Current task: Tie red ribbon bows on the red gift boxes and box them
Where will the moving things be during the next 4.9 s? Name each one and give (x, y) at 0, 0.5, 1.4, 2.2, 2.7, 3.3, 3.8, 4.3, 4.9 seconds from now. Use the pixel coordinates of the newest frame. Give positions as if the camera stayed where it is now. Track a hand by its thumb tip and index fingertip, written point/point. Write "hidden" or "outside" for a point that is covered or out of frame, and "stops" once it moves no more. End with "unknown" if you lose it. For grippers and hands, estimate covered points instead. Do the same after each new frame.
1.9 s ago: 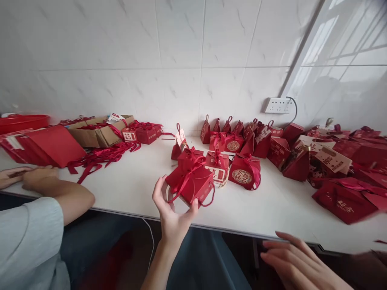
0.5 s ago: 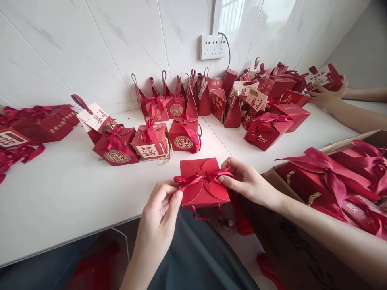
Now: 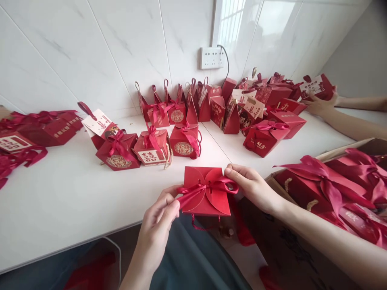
red gift box with ribbon and cord handle: (206, 192) (204, 193) (193, 189) (197, 188) (194, 190) (200, 187) (197, 190) (196, 189) (202, 194)
left hand: (177, 199)/(173, 221) (126, 190)/(132, 188) (186, 188)/(186, 178) (186, 177)/(185, 181) (185, 180)/(187, 183) (191, 176)/(191, 179) (185, 170)/(186, 171) (181, 163)/(185, 162) (188, 164)/(189, 166)
right hand: (224, 169)/(230, 184) (245, 150)/(245, 157) (229, 169)/(233, 160) (197, 177)/(201, 187) (200, 176)/(199, 181) (198, 172)/(201, 177) (197, 172)/(200, 176) (198, 169)/(200, 175) (197, 173)/(200, 172)

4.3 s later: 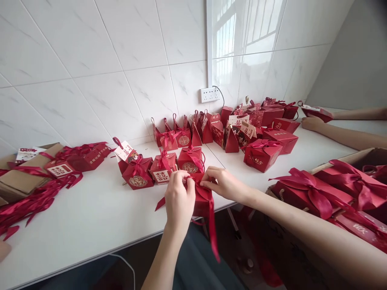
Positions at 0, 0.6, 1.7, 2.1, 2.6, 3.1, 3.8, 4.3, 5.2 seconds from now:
red gift box with ribbon and cord handle: (201, 198) (205, 202) (199, 197) (199, 198) (198, 198) (196, 199) (195, 200) (192, 201) (193, 209)
left hand: (188, 177)/(191, 176) (193, 177)/(194, 179) (176, 172)/(176, 183) (174, 168)/(183, 177) (158, 174)/(169, 179) (137, 158)/(145, 158) (128, 161)/(132, 160) (176, 138)/(181, 143) (195, 131)/(199, 145)
right hand: (202, 182)/(204, 186) (201, 185)/(204, 185) (203, 182)/(207, 187) (204, 179)/(203, 183) (210, 180)/(213, 184) (212, 170)/(215, 173) (229, 148)/(228, 150) (206, 122)/(207, 130) (191, 124)/(199, 132)

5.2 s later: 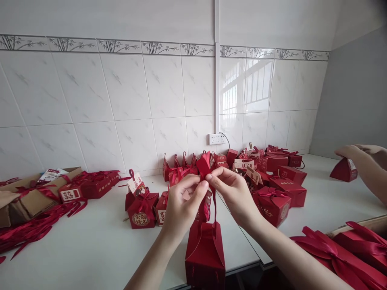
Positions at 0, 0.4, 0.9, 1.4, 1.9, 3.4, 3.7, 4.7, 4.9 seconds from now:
red gift box with ribbon and cord handle: (205, 256) (204, 256) (200, 254) (197, 253) (199, 255) (208, 253) (208, 253) (182, 262) (182, 261)
left hand: (208, 181)/(210, 193) (208, 180)/(211, 195) (188, 176)/(198, 181) (192, 185)/(203, 187) (193, 193)/(203, 197) (155, 230)/(153, 235) (169, 231)/(171, 225) (163, 253)/(151, 272) (162, 253)/(153, 273)
right hand: (205, 177)/(210, 182) (205, 184)/(212, 183) (201, 195)/(197, 197) (197, 202)/(198, 194) (206, 200)/(195, 193) (286, 252)/(278, 247) (254, 240)/(253, 235) (192, 244)/(206, 251) (195, 244)/(207, 251)

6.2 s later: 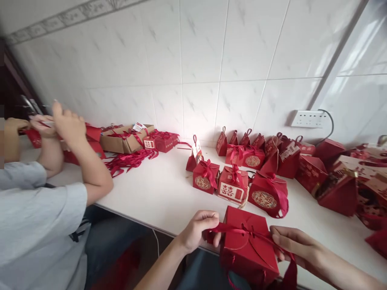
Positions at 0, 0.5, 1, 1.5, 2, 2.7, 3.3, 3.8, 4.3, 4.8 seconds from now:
red gift box with ribbon and cord handle: (248, 243) (233, 230) (234, 232) (234, 232) (238, 236) (238, 239) (238, 242) stops
left hand: (223, 219)/(213, 234) (212, 216)/(210, 231) (214, 215)/(207, 230) (214, 219)/(201, 225) (219, 218)/(209, 227) (222, 220)/(221, 224) (234, 207)/(233, 216) (230, 205)/(232, 209) (242, 208)/(247, 212) (229, 210)/(228, 210)

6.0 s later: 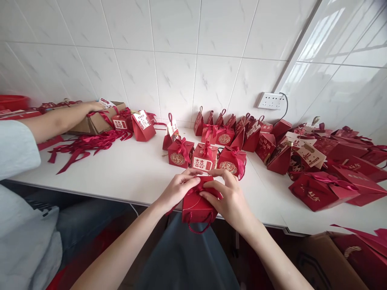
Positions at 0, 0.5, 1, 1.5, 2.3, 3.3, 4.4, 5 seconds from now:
red gift box with ribbon and cord handle: (199, 202) (199, 208) (196, 206) (199, 204) (199, 200) (200, 202) (204, 207) (207, 205)
left hand: (199, 178)/(204, 189) (194, 181)/(191, 189) (194, 189)/(192, 197) (189, 202)/(191, 207) (187, 191)/(185, 200) (185, 188)/(181, 200) (191, 193)/(188, 196) (191, 198)/(207, 196)
right hand: (205, 190)/(204, 188) (207, 191)/(204, 192) (211, 197)/(203, 196) (228, 197)/(215, 193) (209, 193)/(220, 205) (215, 198)/(221, 213) (191, 187)/(187, 186) (208, 175)/(216, 184)

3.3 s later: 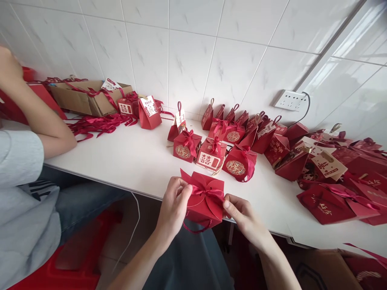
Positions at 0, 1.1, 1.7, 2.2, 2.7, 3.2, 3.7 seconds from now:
red gift box with ribbon and cord handle: (205, 200) (210, 206) (212, 203) stops
left hand: (190, 183)/(185, 195) (196, 189)/(192, 191) (196, 194)/(213, 194) (196, 192)/(215, 194) (197, 191)/(217, 191) (198, 191)/(218, 192) (199, 189)/(214, 184)
right hand: (222, 197)/(226, 214) (197, 182)/(192, 181) (216, 171)/(223, 183) (232, 185)/(235, 195) (216, 161)/(214, 166) (201, 164)/(206, 172) (229, 173)/(231, 186)

